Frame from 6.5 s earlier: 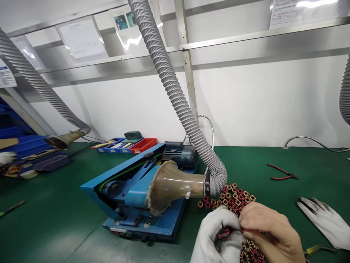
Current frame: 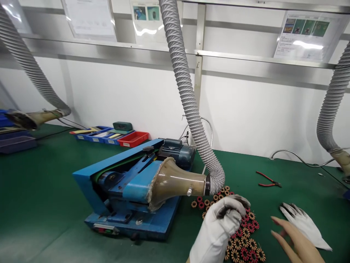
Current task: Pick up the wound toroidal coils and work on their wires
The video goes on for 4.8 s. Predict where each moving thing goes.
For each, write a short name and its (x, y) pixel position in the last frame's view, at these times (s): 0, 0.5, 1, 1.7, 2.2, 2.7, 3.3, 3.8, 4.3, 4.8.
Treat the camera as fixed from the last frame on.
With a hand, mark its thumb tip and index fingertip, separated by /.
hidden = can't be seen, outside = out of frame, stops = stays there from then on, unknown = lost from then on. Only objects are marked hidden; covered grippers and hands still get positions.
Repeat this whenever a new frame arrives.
red wound toroidal coil: hidden (243, 216) (233, 215) (235, 210) (231, 212) (242, 205) (238, 215) (236, 215) (236, 216) (223, 226)
left hand: (243, 214)/(242, 219) (239, 209)/(242, 211) (225, 203)/(226, 204) (222, 199)/(225, 204) (226, 201)/(230, 203) (233, 219)/(239, 200) (219, 198)/(221, 193) (213, 194)/(216, 197) (227, 210)/(233, 210) (230, 233)/(242, 220)

